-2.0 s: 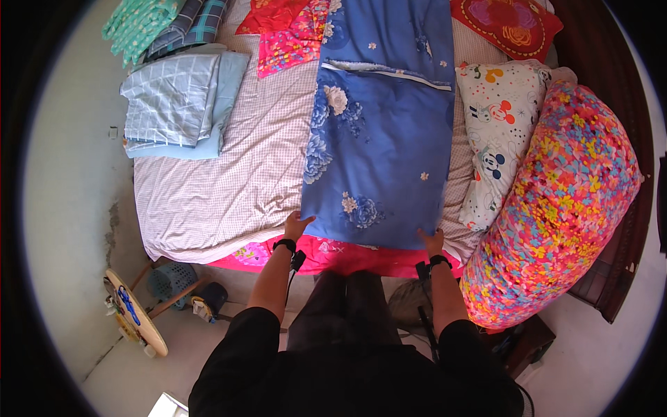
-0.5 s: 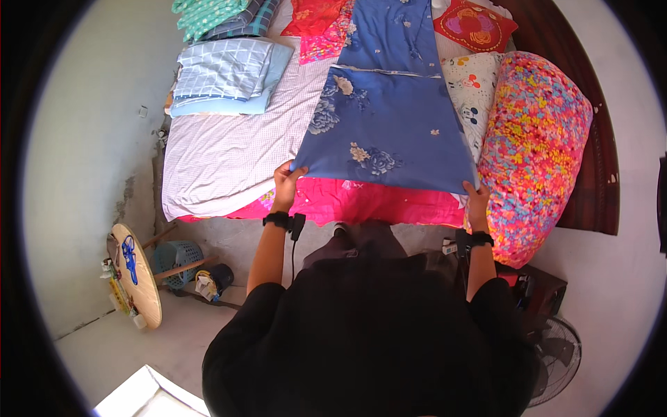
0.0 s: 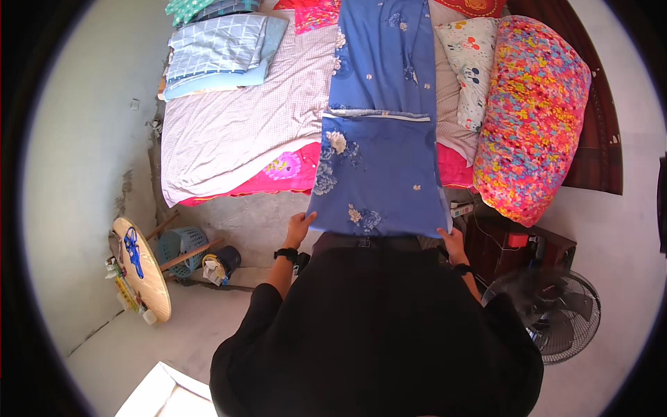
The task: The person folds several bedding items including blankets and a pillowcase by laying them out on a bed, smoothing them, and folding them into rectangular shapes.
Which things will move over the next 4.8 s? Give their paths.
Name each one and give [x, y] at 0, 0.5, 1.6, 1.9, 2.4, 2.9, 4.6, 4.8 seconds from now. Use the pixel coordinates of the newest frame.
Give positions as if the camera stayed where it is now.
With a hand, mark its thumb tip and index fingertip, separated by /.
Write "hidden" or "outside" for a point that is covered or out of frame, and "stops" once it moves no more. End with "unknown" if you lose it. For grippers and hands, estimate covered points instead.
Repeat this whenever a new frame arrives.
blue floral bedding cover: [381, 123] [380, 128] [379, 144] [383, 151] [384, 160] [383, 155] [379, 50] [383, 58]
left hand: [315, 212]/[311, 220] [313, 233]/[313, 235] [310, 241]/[307, 248] [309, 241]/[306, 244] [319, 240]/[311, 247] [314, 245]/[314, 246] [324, 102]/[320, 105] [337, 125]/[324, 121]
right hand: [441, 226]/[440, 226] [439, 238]/[437, 237] [436, 257]/[439, 254] [433, 253]/[435, 259] [445, 253]/[442, 256] [438, 255]/[436, 256] [424, 130]/[426, 123] [423, 133]/[434, 135]

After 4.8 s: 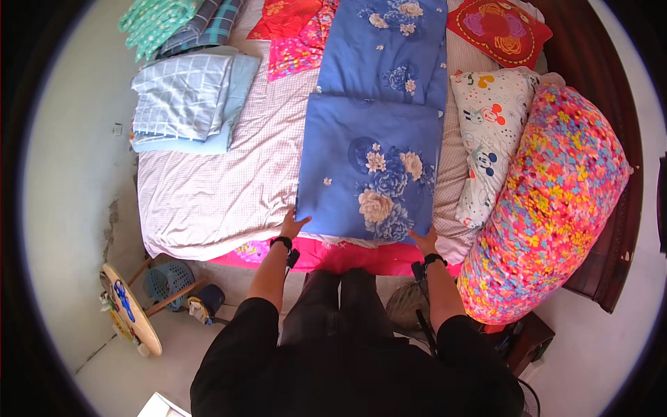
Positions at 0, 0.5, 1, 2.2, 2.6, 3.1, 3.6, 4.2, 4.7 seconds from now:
blue floral bedding cover: [373, 125] [379, 122] [377, 125] [360, 209] [374, 153] [379, 130] stops
left hand: [310, 215]/[297, 205] [311, 218]/[302, 218] [303, 225]/[305, 227] [259, 284]/[253, 294] [293, 100]/[275, 91] [320, 180]/[308, 168] [314, 182]/[306, 184] [303, 197]/[292, 193] [336, 168]/[314, 150]
right hand: [410, 225]/[424, 223] [418, 228]/[417, 231] [424, 240]/[423, 240] [439, 301]/[437, 295] [486, 165]/[478, 158] [417, 201]/[427, 202] [421, 204]/[428, 203] [421, 215]/[428, 213] [419, 192]/[425, 192]

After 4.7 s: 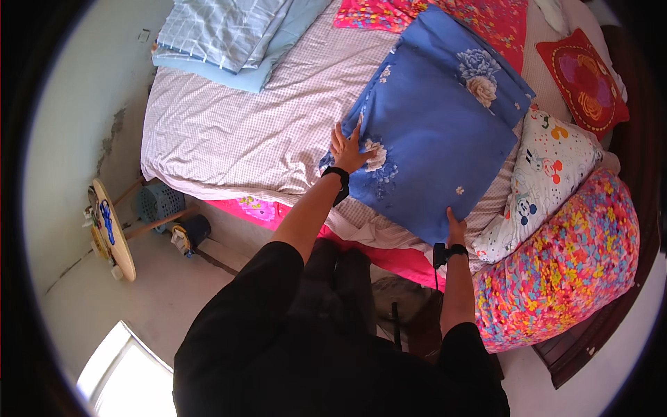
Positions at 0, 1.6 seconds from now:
left hand: [374, 150]/[357, 121] [331, 166]/[320, 161]
right hand: [449, 204]/[452, 204] [422, 231]/[424, 229]

